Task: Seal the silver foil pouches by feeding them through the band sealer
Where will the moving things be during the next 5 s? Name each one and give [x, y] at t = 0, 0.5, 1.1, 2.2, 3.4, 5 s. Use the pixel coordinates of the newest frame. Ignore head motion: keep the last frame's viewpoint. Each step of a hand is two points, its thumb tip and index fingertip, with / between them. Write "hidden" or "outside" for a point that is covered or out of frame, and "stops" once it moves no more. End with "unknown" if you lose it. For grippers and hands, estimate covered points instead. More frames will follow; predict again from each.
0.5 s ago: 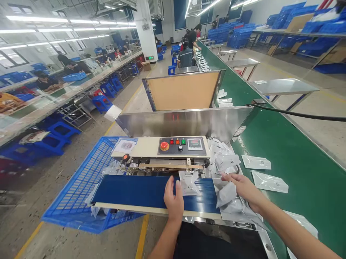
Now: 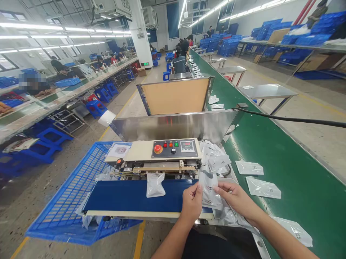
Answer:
bunch of silver foil pouches: [232, 214] [222, 202] [231, 209] hidden hidden hidden
silver foil pouch: [209, 189] [194, 183] [160, 183] [160, 183] hidden hidden
silver foil pouch: hidden hidden [207, 191] [162, 183] hidden hidden
silver foil pouch: hidden hidden hidden [206, 183] [165, 180] hidden
left hand: [201, 184]/[208, 188] [186, 175]/[189, 183] [201, 187]/[207, 186] [203, 185]/[209, 189] [198, 185]/[197, 181] [296, 240]/[274, 228]
right hand: [214, 186]/[211, 188] [201, 175]/[207, 183] [214, 177]/[212, 179] [212, 170]/[207, 167] [238, 208]/[243, 223] unknown

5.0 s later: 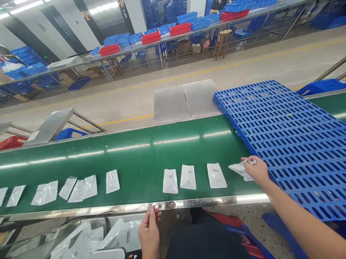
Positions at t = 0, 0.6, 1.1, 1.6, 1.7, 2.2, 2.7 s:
bunch of silver foil pouches: hidden [217, 187] [206, 182] [176, 194] [168, 197] [95, 251] outside
silver foil pouch: [170, 181] [181, 182] [160, 185] [139, 209] [139, 208] outside hidden
left hand: [154, 208]/[155, 207] [175, 175]/[173, 173] [158, 187]/[162, 185] [140, 214]/[144, 207] [140, 215]/[142, 205] outside outside

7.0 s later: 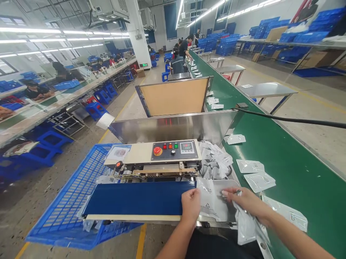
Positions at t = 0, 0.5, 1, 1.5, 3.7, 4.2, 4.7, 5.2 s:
bunch of silver foil pouches: [250, 224] [246, 221] [242, 217] [238, 214] hidden hidden hidden hidden
silver foil pouch: [208, 197] [204, 184] [175, 187] [175, 187] hidden hidden hidden hidden
silver foil pouch: hidden hidden [213, 202] [212, 188] hidden hidden hidden hidden
bunch of silver foil pouches: hidden hidden hidden hidden hidden outside [296, 243] [245, 209]
left hand: [201, 187]/[202, 197] [197, 179]/[199, 188] [207, 202]/[205, 192] [208, 182]/[209, 191] [179, 189]/[175, 185] [219, 197]/[215, 197] [199, 200]/[195, 198] [228, 190]/[226, 191]

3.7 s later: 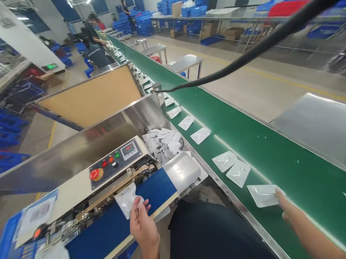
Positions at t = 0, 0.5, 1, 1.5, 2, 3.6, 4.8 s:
bunch of silver foil pouches: hidden [246, 183] [230, 169] [190, 178] [181, 179] [181, 187] hidden
silver foil pouch: hidden hidden hidden [172, 172] [160, 179] hidden hidden
left hand: [139, 201]/[137, 198] [173, 181]/[174, 181] [160, 196]/[160, 194] [175, 171]/[177, 171] [152, 173]/[154, 179] [153, 195]/[156, 191] [128, 206]/[127, 205]

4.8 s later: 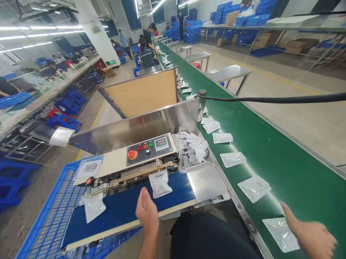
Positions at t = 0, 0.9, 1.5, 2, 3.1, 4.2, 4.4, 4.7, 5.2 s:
bunch of silver foil pouches: [281, 234] [244, 184] [212, 193] [197, 190] [189, 188] hidden hidden hidden hidden
silver foil pouch: hidden hidden [200, 177] [176, 181] [115, 202] hidden hidden hidden hidden
silver foil pouch: hidden hidden hidden hidden [171, 180] [100, 203] [100, 203] [100, 203] hidden
silver foil pouch: hidden hidden hidden hidden hidden [177, 177] [169, 181] stops
silver foil pouch: hidden hidden hidden hidden hidden hidden [196, 158] [190, 160] [184, 176]
left hand: [148, 189]/[147, 188] [149, 209]/[151, 208] [192, 172]/[197, 181] [165, 179]/[166, 180] [171, 173]/[174, 177] [169, 172]/[172, 175] [157, 184]/[156, 183] [181, 180]/[178, 172] [180, 169]/[183, 177]

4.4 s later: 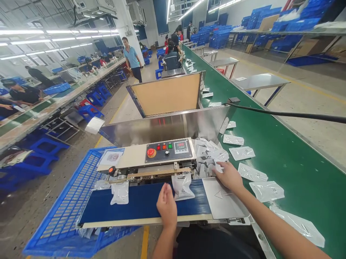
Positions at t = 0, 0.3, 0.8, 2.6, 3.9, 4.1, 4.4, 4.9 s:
silver foil pouch: [217, 168] [216, 170] [204, 185] [117, 195] hidden hidden hidden hidden
bunch of silver foil pouches: hidden hidden hidden hidden [216, 204] [219, 209] [227, 207] [220, 198]
silver foil pouch: hidden hidden hidden hidden hidden [202, 189] [208, 192] [183, 188]
left hand: [171, 186]/[169, 185] [199, 188]/[194, 178] [196, 175]/[198, 185] [175, 198]/[175, 196] [187, 196]/[184, 189] [202, 193]/[200, 184] [199, 182]/[201, 185] [175, 185]/[171, 183]
right hand: [212, 167]/[214, 166] [212, 172]/[217, 178] [208, 173]/[215, 182] unknown

